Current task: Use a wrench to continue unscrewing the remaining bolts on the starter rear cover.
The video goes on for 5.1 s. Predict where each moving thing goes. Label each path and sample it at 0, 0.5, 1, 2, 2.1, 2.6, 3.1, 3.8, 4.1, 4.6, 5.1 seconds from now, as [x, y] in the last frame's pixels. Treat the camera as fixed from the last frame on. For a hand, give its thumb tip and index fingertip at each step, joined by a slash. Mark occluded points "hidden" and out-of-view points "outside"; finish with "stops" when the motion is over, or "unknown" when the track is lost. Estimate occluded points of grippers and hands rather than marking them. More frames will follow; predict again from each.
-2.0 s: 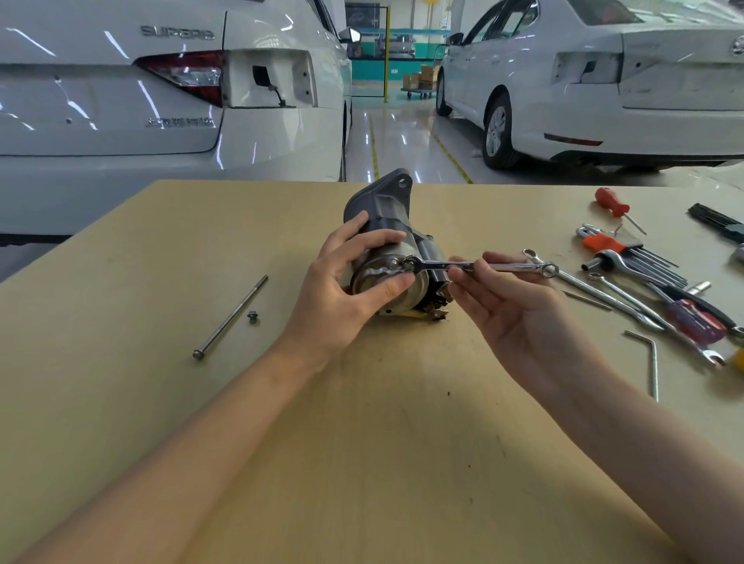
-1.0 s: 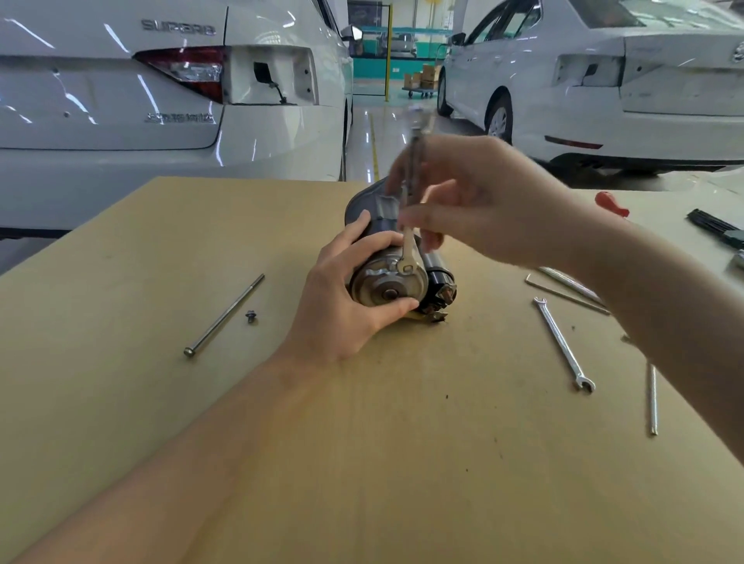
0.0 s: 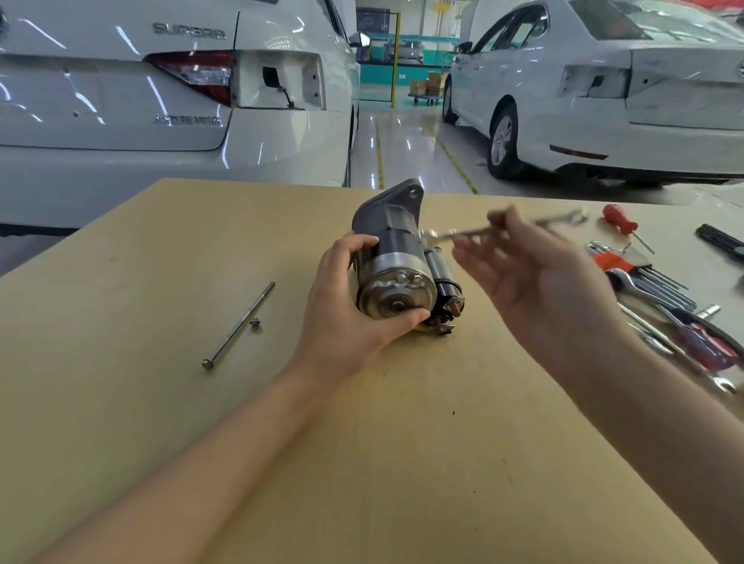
silver combination wrench: [505, 227] [483, 290] [486, 280] [495, 261] [481, 296] [475, 299] [472, 228] [497, 262] [482, 299] [489, 282] [388, 204]
left hand: [425, 317]/[381, 243] [437, 312]/[383, 220] stops
right hand: [498, 212]/[483, 224] [480, 280]/[467, 284] [485, 264]/[468, 271] [499, 241]/[486, 257] [486, 278]/[478, 288] [474, 287]/[465, 289] [463, 206]/[455, 230] [494, 242]/[483, 260] [482, 285]/[476, 295] [484, 261]/[471, 277] [373, 207]/[383, 229]

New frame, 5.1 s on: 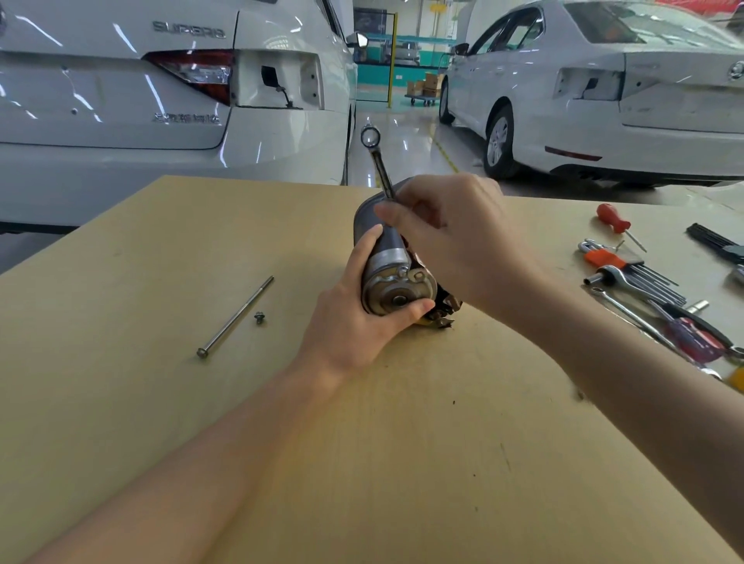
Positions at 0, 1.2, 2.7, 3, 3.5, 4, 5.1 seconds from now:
silver combination wrench: [391, 200] [479, 286] [479, 288] [489, 267] [389, 202] [487, 288] [381, 211]
left hand: [431, 307]/[387, 221] [431, 307]/[385, 223] [430, 308]/[386, 224] [430, 308]/[386, 223] [427, 309]/[385, 227] [429, 309]/[386, 225] [428, 308]/[384, 238]
right hand: [377, 203]/[385, 224] [471, 278]/[471, 279] [471, 286]/[472, 283] [481, 256]/[471, 264] [375, 206]/[391, 226] [485, 279]/[480, 281] [368, 223]/[377, 241]

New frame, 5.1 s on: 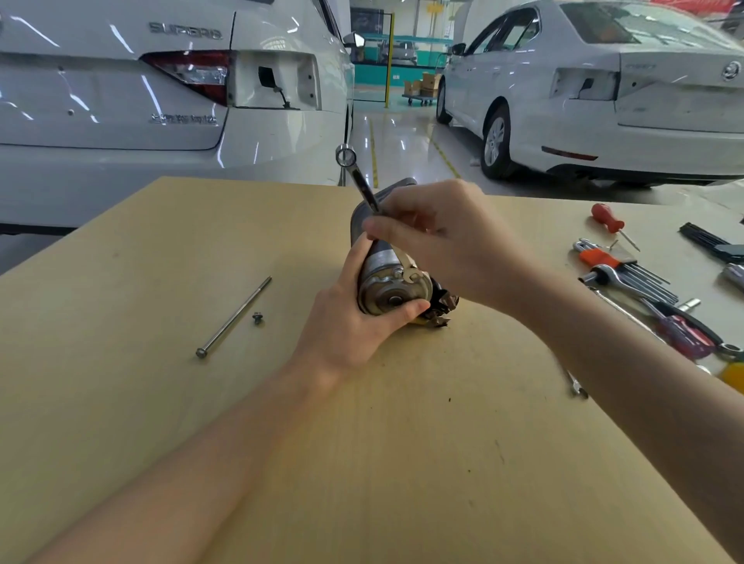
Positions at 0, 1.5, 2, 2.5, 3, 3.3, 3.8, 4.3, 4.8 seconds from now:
silver combination wrench: [377, 212] [480, 276] [399, 199] [473, 284] [475, 284] [431, 202] [489, 248] [474, 283] [441, 203]
left hand: [424, 307]/[381, 239] [426, 307]/[383, 224] stops
right hand: [365, 223]/[373, 241] [473, 257]/[457, 269] [381, 188]/[384, 217] [468, 266]/[462, 282] [466, 263]/[453, 273] [402, 210]/[413, 227] [491, 226]/[472, 245] [470, 264]/[457, 274] [411, 204]/[415, 227]

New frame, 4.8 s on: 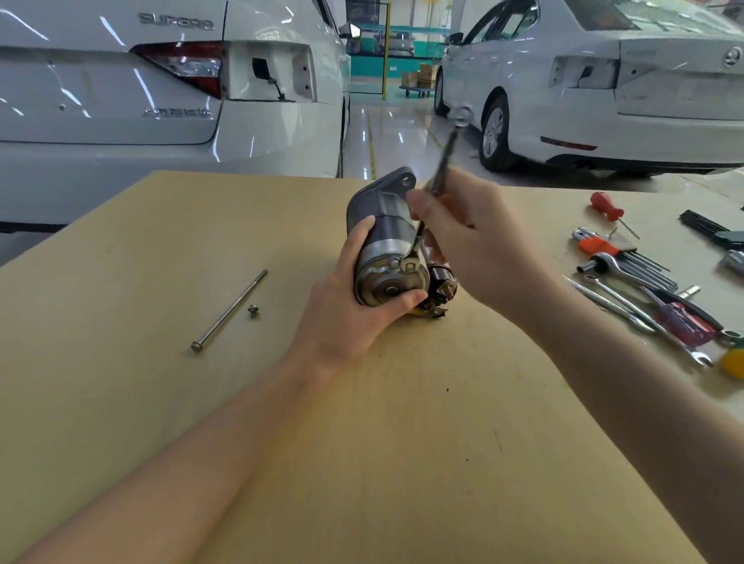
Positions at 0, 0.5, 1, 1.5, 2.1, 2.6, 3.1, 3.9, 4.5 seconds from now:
silver combination wrench: [436, 190] [477, 176] [473, 271] [477, 272] [415, 180] [476, 252] [484, 259] [481, 260] [481, 235]
right hand: [406, 191]/[410, 214] [450, 171]/[434, 197] [466, 251]/[458, 263] [465, 252]/[451, 260] [393, 180]/[393, 211] [481, 242]/[470, 245] [476, 256]/[460, 253] [475, 251]/[457, 253] [464, 233]/[453, 236]

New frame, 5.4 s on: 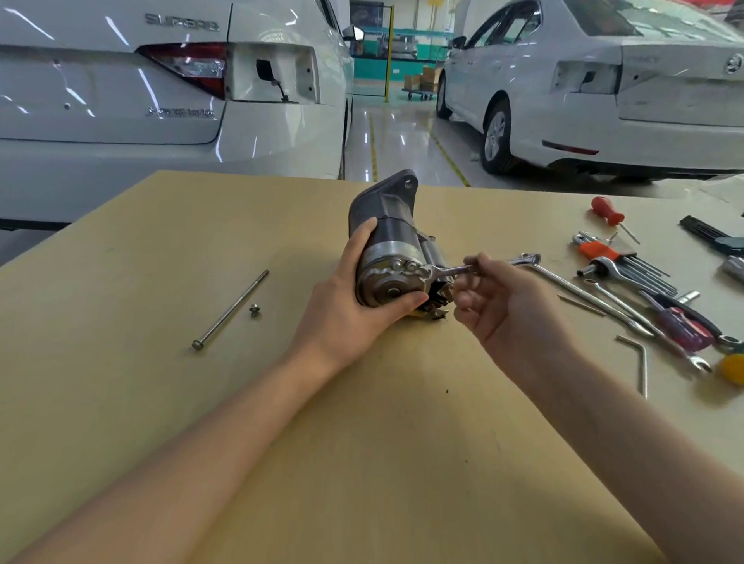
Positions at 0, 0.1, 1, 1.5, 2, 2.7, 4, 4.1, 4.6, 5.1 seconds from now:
silver combination wrench: [479, 267] [477, 270] [412, 191] [381, 182] [478, 260] [482, 250] [481, 260] [482, 258] [450, 196] [354, 217]
left hand: [424, 301]/[379, 216] [426, 301]/[380, 216] [423, 300]/[380, 215] [424, 300]/[384, 223] [425, 299]/[379, 214] [426, 299]/[380, 215] [425, 300]/[381, 215] [425, 300]/[381, 216] [425, 299]/[381, 215] [425, 299]/[389, 251]
right hand: [473, 258]/[464, 269] [468, 260]/[458, 266] [398, 202]/[402, 217] [373, 183]/[362, 199] [468, 247]/[456, 257] [472, 241]/[457, 249] [469, 251]/[451, 255] [471, 251]/[452, 255] [432, 210]/[429, 221] [356, 223]/[366, 234]

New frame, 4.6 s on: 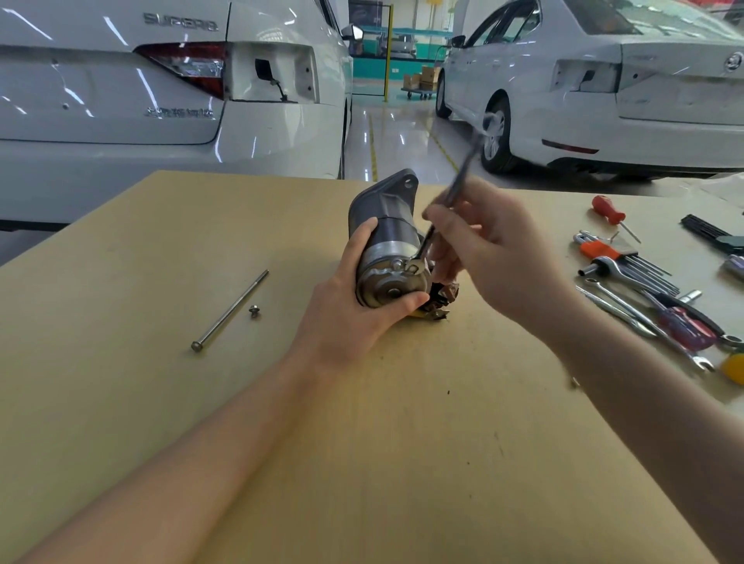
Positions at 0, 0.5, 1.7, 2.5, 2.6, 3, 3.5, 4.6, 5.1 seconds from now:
silver combination wrench: [451, 195] [354, 217] [481, 256] [434, 194] [382, 201] [371, 204] [477, 239] [481, 252] [479, 224]
left hand: [426, 299]/[381, 215] [426, 299]/[390, 251] [426, 301]/[381, 216] [425, 298]/[378, 214] [425, 298]/[380, 222] [424, 298]/[381, 227] [425, 300]/[380, 216] stops
right hand: [433, 209]/[430, 221] [356, 223]/[366, 234] [477, 224]/[452, 258] [405, 199]/[407, 223] [364, 212]/[387, 239] [350, 209]/[388, 246] [475, 222]/[433, 244] [469, 244]/[450, 252] [457, 230]/[443, 234]

